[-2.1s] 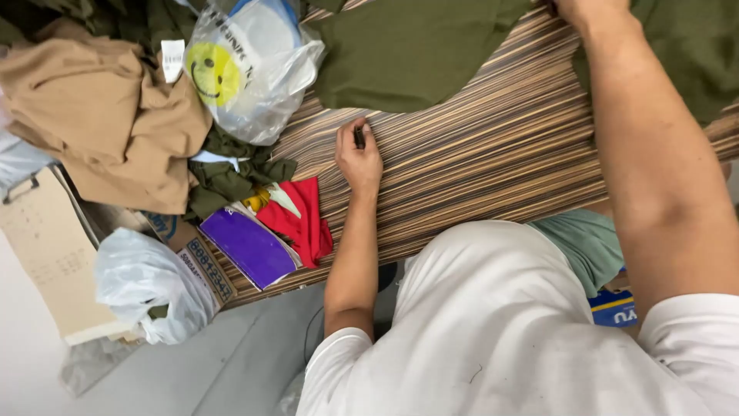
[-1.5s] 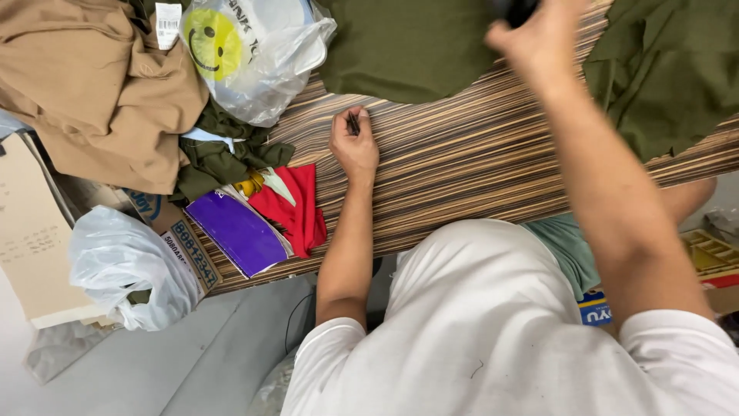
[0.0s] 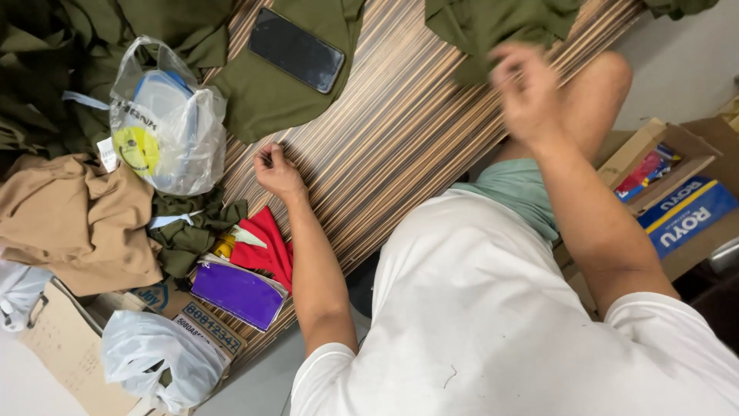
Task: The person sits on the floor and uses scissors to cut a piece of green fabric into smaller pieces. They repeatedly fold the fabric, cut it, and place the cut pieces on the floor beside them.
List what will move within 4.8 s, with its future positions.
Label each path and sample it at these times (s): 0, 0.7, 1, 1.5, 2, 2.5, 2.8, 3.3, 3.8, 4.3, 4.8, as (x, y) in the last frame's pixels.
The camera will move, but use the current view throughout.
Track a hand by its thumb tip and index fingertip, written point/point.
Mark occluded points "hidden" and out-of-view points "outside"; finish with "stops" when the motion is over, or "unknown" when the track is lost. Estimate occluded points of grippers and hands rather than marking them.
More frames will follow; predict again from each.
small blue-handled thread snips: (268, 159) (388, 104) (380, 113) (385, 148) (412, 124) (413, 161) (408, 160) (402, 154) (409, 150) (471, 185) (422, 166)
curved olive green fabric piece: (479, 64) (417, 131) (417, 141) (436, 169) (452, 164) (464, 167) (455, 175) (451, 170) (456, 159) (449, 138) (467, 190)
left hand: (272, 145)/(274, 149) (394, 100)/(391, 79) (394, 107)/(391, 107) (415, 148)/(411, 136) (424, 115)/(429, 103) (439, 154)/(434, 136) (438, 157)/(444, 146) (429, 149)/(433, 140) (437, 146)/(420, 129) (478, 179)/(476, 167) (460, 171)/(449, 150)
right hand: (498, 73)/(496, 78) (412, 94)/(414, 83) (407, 117)/(407, 108) (424, 162)/(428, 159) (462, 151)/(459, 144) (462, 163)/(458, 131) (455, 177)/(446, 138) (450, 172)/(440, 128) (499, 120)/(503, 96) (481, 146)/(472, 143) (470, 176)/(464, 175)

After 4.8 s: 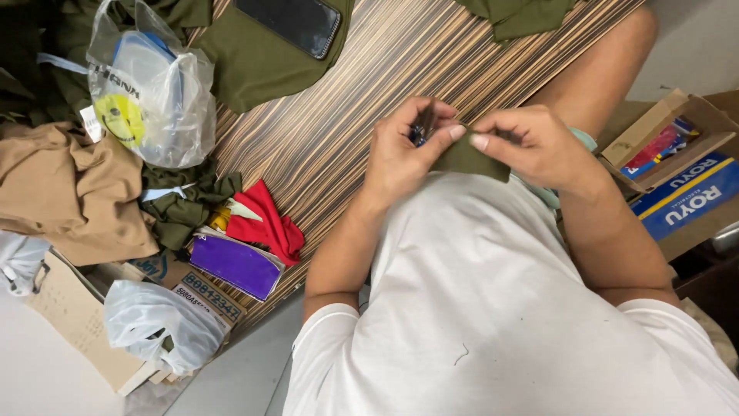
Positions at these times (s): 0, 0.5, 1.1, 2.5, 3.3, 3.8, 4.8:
small blue-handled thread snips: (421, 127) (399, 112) (469, 134) (454, 131) (438, 125) (383, 115) (416, 129)
curved olive green fabric piece: (470, 155) (461, 127) (472, 126) (461, 116) (477, 135) (445, 137) (463, 151)
left hand: (463, 133)/(452, 108) (430, 107)/(418, 97) (479, 148)/(466, 104) (474, 132)/(457, 92) (461, 115)/(450, 81) (398, 115)/(393, 89) (430, 120)/(432, 99)
right hand: (475, 139)/(468, 138) (481, 113)/(471, 108) (492, 102)/(476, 99) (482, 103)/(469, 106) (482, 104)/(480, 94) (439, 117)/(438, 109) (467, 106)/(471, 98)

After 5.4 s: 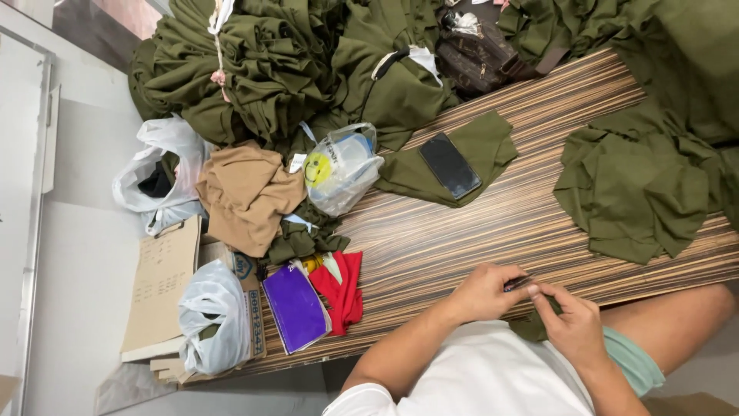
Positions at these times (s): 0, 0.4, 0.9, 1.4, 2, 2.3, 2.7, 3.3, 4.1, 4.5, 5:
small blue-handled thread snips: (516, 283) (505, 278) (514, 283) (507, 275) (510, 266) (489, 259) (491, 235) (506, 243) (511, 254) (514, 257) (503, 262)
curved olive green fabric piece: (536, 320) (535, 316) (542, 317) (548, 307) (542, 310) (559, 301) (542, 265) (546, 285) (545, 287) (543, 295) (543, 296)
left hand: (536, 289)/(523, 290) (517, 280)/(499, 282) (536, 294)/(535, 289) (522, 277)/(520, 278) (532, 271)/(534, 282) (509, 267)/(505, 277) (520, 233)/(524, 222) (527, 248)/(525, 248) (529, 263)/(525, 266) (531, 259)/(527, 262) (528, 267)/(537, 260)
right hand: (537, 295)/(537, 289) (529, 289)/(525, 290) (532, 289)/(526, 301) (529, 281)/(530, 295) (545, 294)/(535, 287) (588, 273)/(585, 270) (570, 244)/(561, 256) (566, 251)/(559, 275) (527, 284)/(533, 259) (528, 288)/(544, 291) (531, 288)/(535, 287)

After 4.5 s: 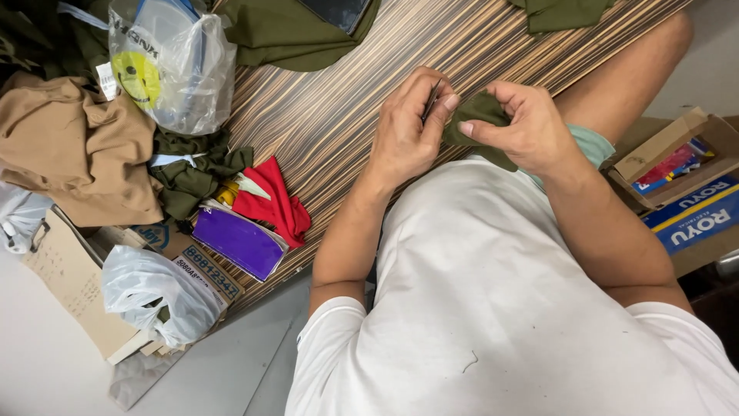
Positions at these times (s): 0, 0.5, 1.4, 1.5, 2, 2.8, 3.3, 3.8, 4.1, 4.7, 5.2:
small blue-handled thread snips: (431, 102) (420, 114) (356, 80) (376, 89) (431, 118) (477, 134) (476, 133) (463, 137) (453, 135) (441, 134) (436, 109)
curved olive green fabric piece: (480, 127) (480, 130) (462, 139) (468, 138) (481, 124) (485, 126) (484, 127) (476, 127) (476, 124) (482, 144) (487, 140)
left hand: (451, 97)/(449, 100) (451, 108)/(461, 90) (380, 60)/(406, 84) (413, 82)/(418, 92) (458, 121)/(437, 80) (479, 142)/(473, 104) (478, 142)/(472, 103) (476, 139)/(462, 100) (468, 138)/(463, 99) (453, 134)/(450, 100) (434, 119)/(437, 91)
right hand: (461, 127)/(480, 122) (464, 127)/(468, 122) (449, 130)/(451, 119) (466, 118)/(462, 118) (502, 90)/(517, 127) (515, 92)/(482, 104) (513, 95)/(481, 105) (495, 109)/(486, 133) (482, 126)/(481, 131) (495, 132)/(494, 127) (477, 125)/(478, 118)

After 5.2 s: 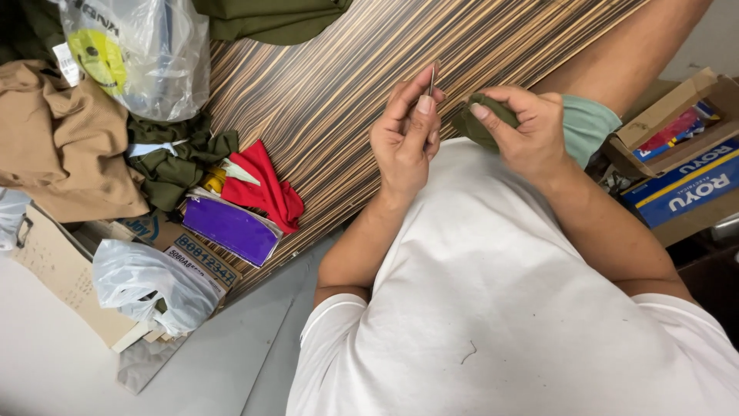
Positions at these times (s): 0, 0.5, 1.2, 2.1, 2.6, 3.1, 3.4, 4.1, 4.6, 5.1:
small blue-handled thread snips: (430, 90) (408, 74) (447, 108) (380, 110) (453, 103) (442, 96) (461, 99) (457, 100) (455, 96) (425, 78)
curved olive green fabric piece: (485, 120) (492, 116) (491, 132) (507, 117) (500, 125) (495, 124) (493, 127) (492, 127) (494, 126) (488, 129)
left hand: (427, 101)/(430, 69) (418, 80)/(413, 56) (475, 108)/(473, 110) (409, 116)/(413, 118) (485, 110)/(489, 92) (472, 94)/(471, 101) (486, 102)/(479, 106) (477, 97)/(467, 109) (472, 96)/(467, 100) (464, 77)/(460, 73)
right hand: (474, 103)/(476, 95) (502, 80)/(503, 82) (489, 108)/(490, 112) (536, 78)/(518, 93) (510, 99)/(496, 72) (509, 98)/(491, 70) (507, 99)/(490, 68) (506, 100)/(487, 73) (477, 121)/(493, 120) (461, 137)/(478, 107)

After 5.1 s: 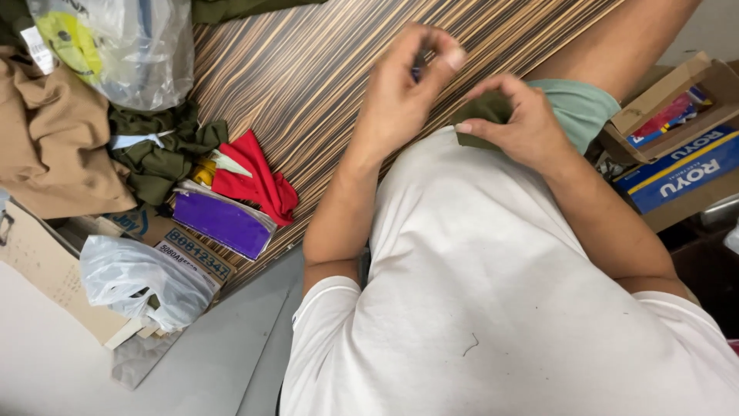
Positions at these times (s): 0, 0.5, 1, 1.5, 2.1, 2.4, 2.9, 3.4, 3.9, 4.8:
small blue-handled thread snips: (420, 66) (417, 43) (449, 65) (479, 85) (277, 174) (288, 157) (258, 157) (287, 101) (274, 113) (253, 133)
curved olive green fabric piece: (484, 118) (507, 111) (513, 99) (519, 88) (359, 119) (359, 116) (354, 114) (379, 59) (395, 41) (405, 27)
left hand: (460, 64)/(457, 60) (451, 47)/(449, 50) (676, 25)/outside (509, 88)/(511, 69) (284, 154)/(282, 157) (297, 138)/(294, 146) (264, 136)/(262, 138) (296, 84)/(289, 96) (263, 100)/(251, 103) outside
right hand: (457, 126)/(474, 96) (491, 113)/(513, 68) (576, 76)/(571, 64) (539, 83)/(533, 83) (501, 79)/(496, 62) (408, 104)/(397, 62) (472, 59)/(480, 47) outside outside (382, 76)/(370, 25)

